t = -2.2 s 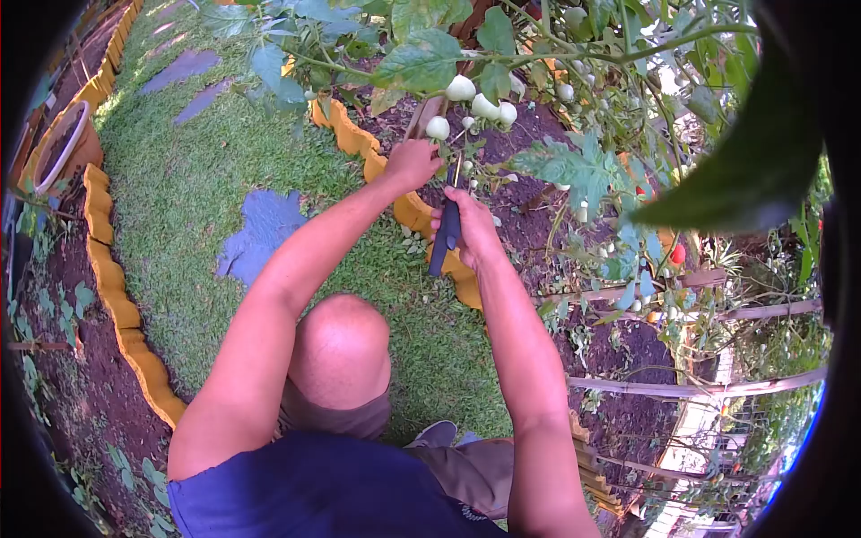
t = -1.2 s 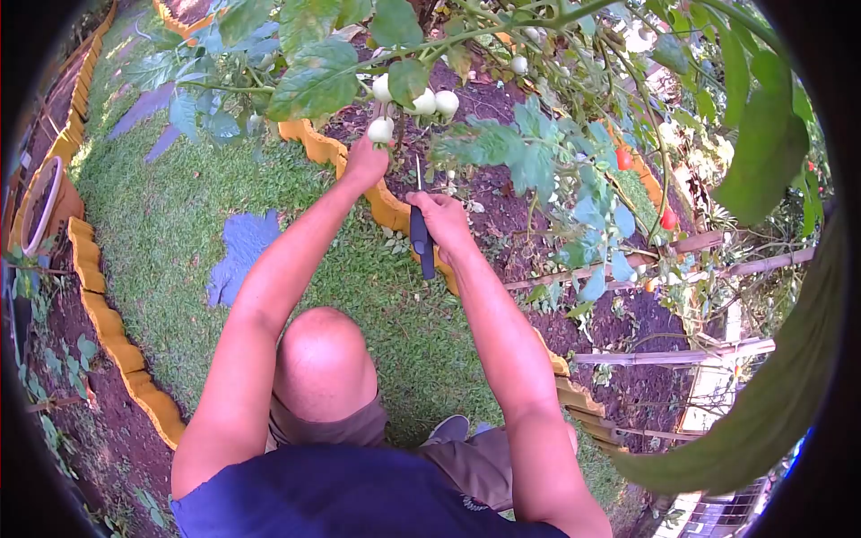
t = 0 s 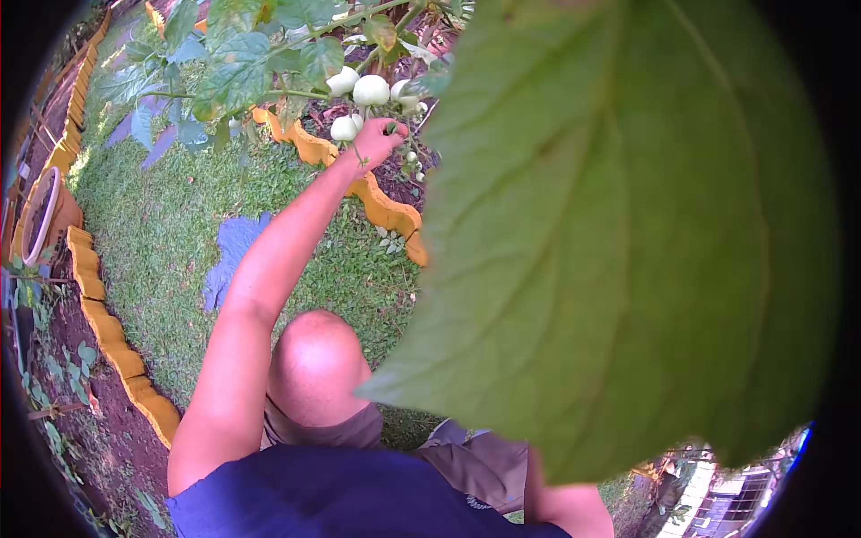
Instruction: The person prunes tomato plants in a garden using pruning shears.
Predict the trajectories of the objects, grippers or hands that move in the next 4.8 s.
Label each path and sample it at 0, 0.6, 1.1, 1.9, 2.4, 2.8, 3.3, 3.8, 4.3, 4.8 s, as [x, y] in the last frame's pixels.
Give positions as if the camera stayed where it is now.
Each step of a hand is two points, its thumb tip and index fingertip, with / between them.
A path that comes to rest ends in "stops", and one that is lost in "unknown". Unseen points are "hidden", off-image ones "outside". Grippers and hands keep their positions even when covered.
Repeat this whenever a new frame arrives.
black-handled pruning shears: hidden hidden hidden [443, 177] [437, 169] [444, 180] [437, 243] [441, 324] [445, 313] [446, 312]
left hand: [406, 139]/[407, 135] [406, 136]/[408, 126] [419, 136]/[422, 124] [407, 147]/[415, 127] [401, 156]/[408, 127] [399, 150]/[415, 120] [395, 172]/[400, 159] [393, 163]/[394, 148] [366, 221]/[366, 209] [459, 157]/[457, 142]
right hand: [456, 180]/[450, 191] [452, 174]/[446, 185] [449, 171]/[446, 182] [445, 165]/[443, 173] [429, 154]/[430, 162] [424, 154]/[427, 161] [425, 240]/[420, 239] [424, 320]/[428, 315] [429, 300]/[442, 312] [434, 304]/[449, 315]

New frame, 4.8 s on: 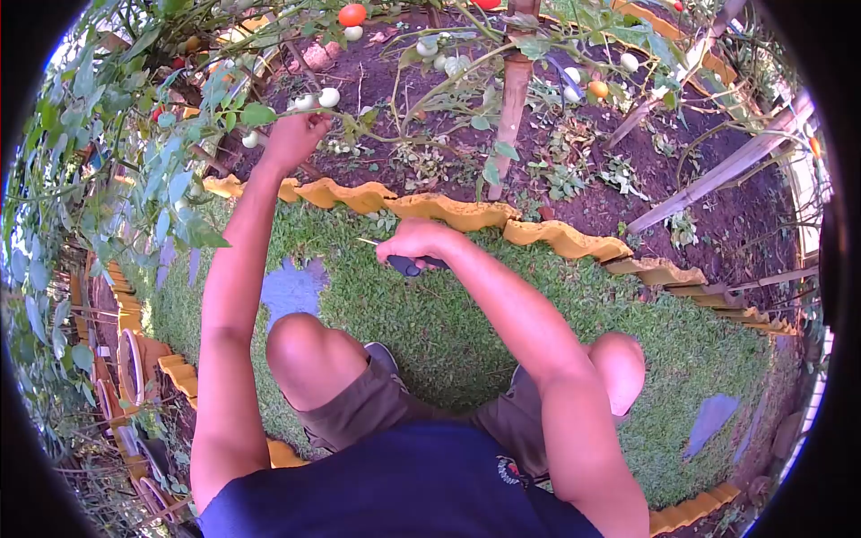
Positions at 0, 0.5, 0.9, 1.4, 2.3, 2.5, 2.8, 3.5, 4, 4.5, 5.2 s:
black-handled pruning shears: [401, 260] [400, 249] [390, 191] [384, 175] [377, 174] [386, 183] [392, 221] [415, 245] [396, 181] [386, 163] [382, 158]
left hand: [327, 129]/[323, 118] [345, 123]/[342, 122] [362, 120]/[354, 118] [358, 122]/[356, 124] [364, 117]/[354, 119] [363, 84]/[357, 73] [348, 117]/[341, 87] [332, 307]/[327, 298] [322, 303]/[320, 297] [317, 300]/[316, 294] [317, 298]/[316, 292]
right hand: [381, 259]/[408, 261] [381, 245]/[406, 248] [379, 183]/[391, 186] [369, 170]/[378, 168] [360, 169]/[372, 168] [375, 172]/[388, 180] [378, 217]/[401, 226] [394, 241]/[407, 247] [382, 166]/[381, 177] [371, 149]/[371, 160] [363, 148]/[360, 150]

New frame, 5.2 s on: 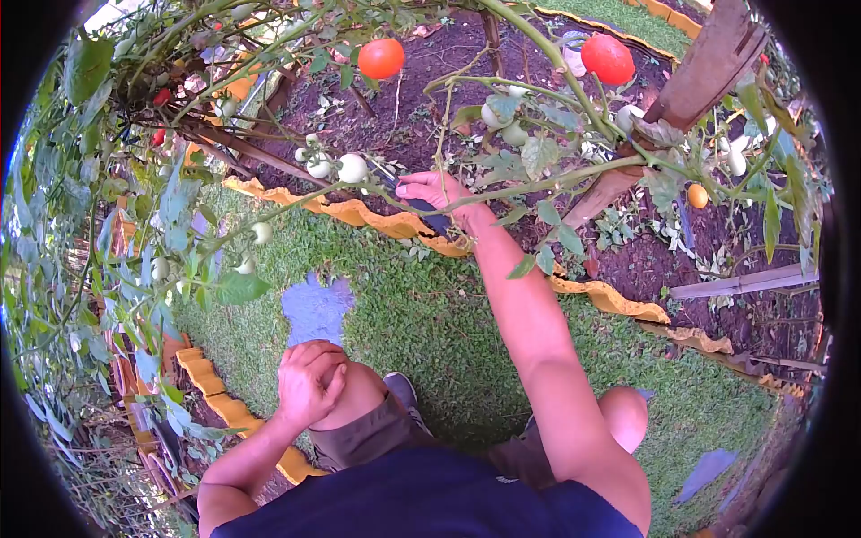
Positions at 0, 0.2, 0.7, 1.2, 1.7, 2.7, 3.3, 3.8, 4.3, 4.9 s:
black-handled pruning shears: [420, 203] [430, 204] [438, 390] hidden hidden [139, 446] [104, 432] [47, 270] [90, 168] [106, 165]
left hand: [341, 369]/[340, 362] [343, 367]/[342, 360] [321, 399]/[322, 379] unknown
right hand: [399, 192]/[395, 188] [419, 185]/[418, 189] [429, 350]/[433, 363] outside unknown

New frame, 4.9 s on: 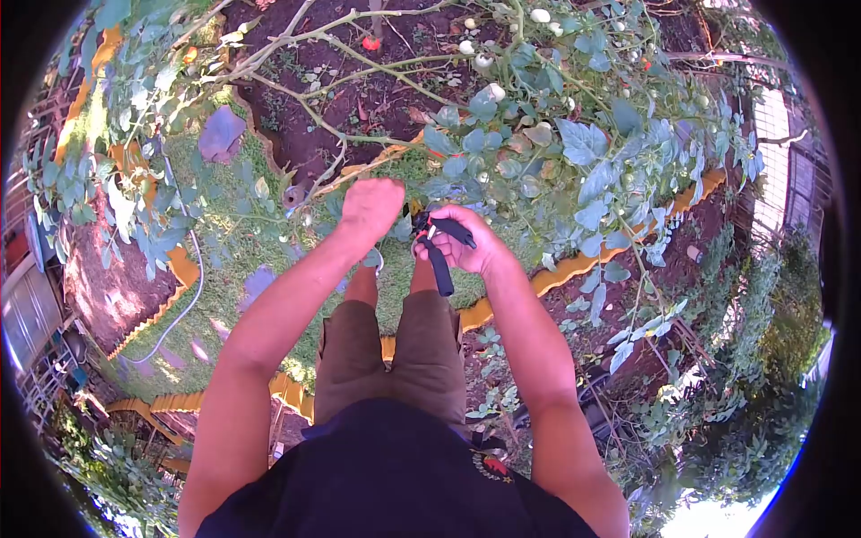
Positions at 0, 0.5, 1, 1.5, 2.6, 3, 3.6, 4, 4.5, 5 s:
black-handled pruning shears: [429, 235] [435, 233] [475, 292] [501, 294] [478, 243] [479, 245] [502, 278] [490, 303] [502, 306] [499, 309]
bunch of tomato leaf clippings: hidden hidden [382, 226] [444, 248] [448, 214] [446, 223] [475, 223] [494, 197] [489, 166] [464, 150]
left hand: [384, 200]/[385, 197] [384, 196]/[385, 193] [377, 236]/[372, 228] [453, 255]/[452, 244] [456, 196]/[452, 198] [448, 205]/[445, 212] [485, 230]/[481, 216] [515, 189]/[509, 166] [497, 175]/[493, 163] [472, 162]/[466, 147]
right hand: [434, 211]/[424, 230] [432, 205]/[426, 219] [489, 292]/[470, 295] [502, 299]/[493, 289] [476, 223]/[477, 234] [478, 232]/[477, 244] [502, 278]/[496, 271] [493, 308]/[485, 295] [507, 309]/[496, 299] [501, 312]/[494, 300]

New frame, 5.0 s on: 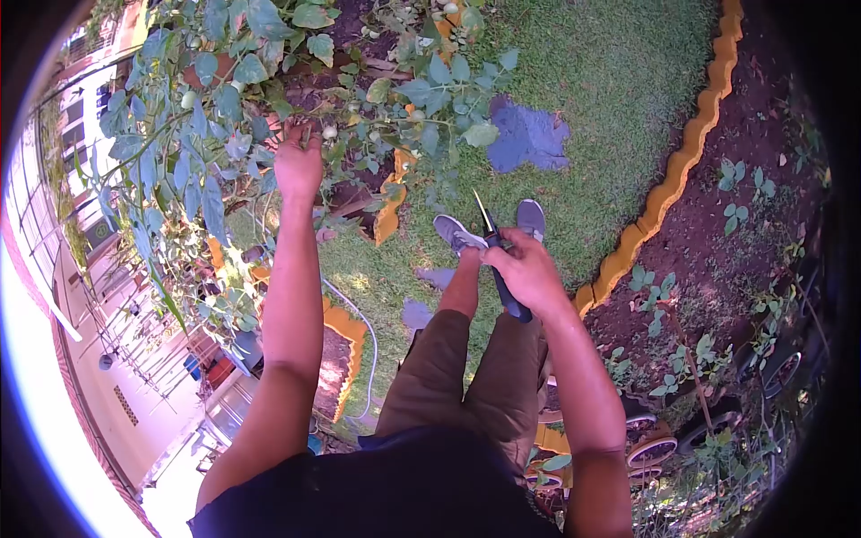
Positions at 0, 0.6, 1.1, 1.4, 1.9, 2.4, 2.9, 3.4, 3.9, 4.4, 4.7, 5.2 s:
black-handled pruning shears: [499, 250] [377, 170] [361, 160] [361, 163] [356, 163] [353, 167] [344, 155] [341, 157] [406, 225] [468, 281] [427, 246] [448, 256]
bunch of tomato leaf clippings: [299, 136] [298, 134] hidden hidden hidden hidden [306, 139] [318, 175] [332, 212] [330, 176] [339, 110] [320, 122]
left hand: [314, 135]/[308, 128] [313, 128]/[308, 129] [310, 125]/[310, 125] [309, 126]/[307, 126] [309, 131]/[310, 135] [309, 132]/[310, 131] [313, 130]/[309, 113] [326, 115]/[318, 102] [341, 206]/[340, 216] [339, 176]/[336, 163] [341, 119]/[335, 93] [330, 130]/[325, 114]
right hand: [487, 255]/[497, 240] [367, 189]/[388, 177] [346, 168]/[363, 163] [345, 170]/[365, 170] [334, 159]/[358, 162] [333, 164]/[354, 167] [334, 171]/[352, 156] [329, 174]/[347, 155] [394, 244]/[410, 208] [456, 295]/[469, 270] [416, 262]/[432, 229] [436, 269]/[451, 239]

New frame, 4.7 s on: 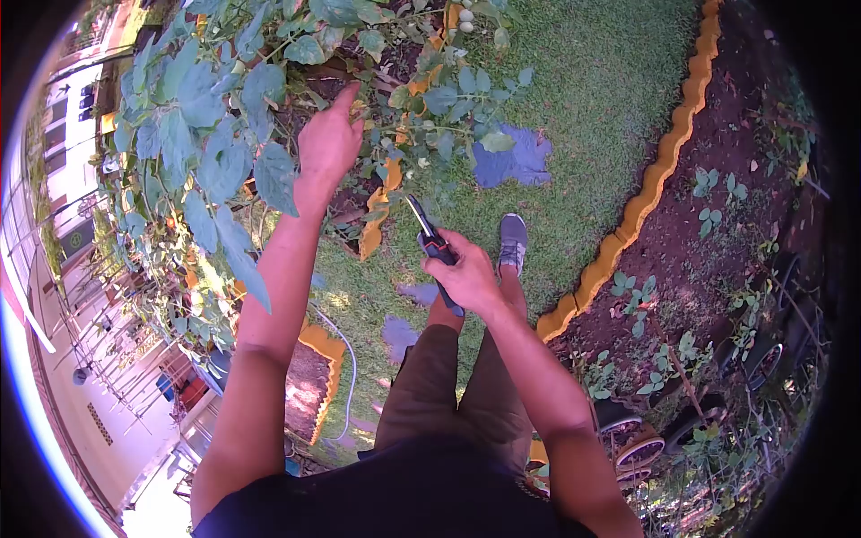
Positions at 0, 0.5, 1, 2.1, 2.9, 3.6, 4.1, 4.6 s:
black-handled pruning shears: [436, 249] [454, 259] [456, 144] [404, 82] [421, 87] [529, 271] [488, 341] [408, 328]
bunch of tomato leaf clippings: [357, 112] [337, 122] hidden hidden hidden [419, 219] [205, 277] [237, 208]
left hand: [358, 121]/[354, 94] [347, 131]/[342, 114] [370, 61]/[359, 60] [366, 73]/[361, 66] [375, 63]/[371, 55] [418, 228]/[413, 209] [208, 284]/[208, 284] [234, 212]/[229, 206]
right hand: [427, 264]/[439, 234] [445, 271]/[456, 244] [456, 168]/[475, 147] [384, 95]/[366, 74] [397, 94]/[392, 70] [521, 292]/[516, 252] [477, 352]/[486, 331] [398, 343]/[407, 317]

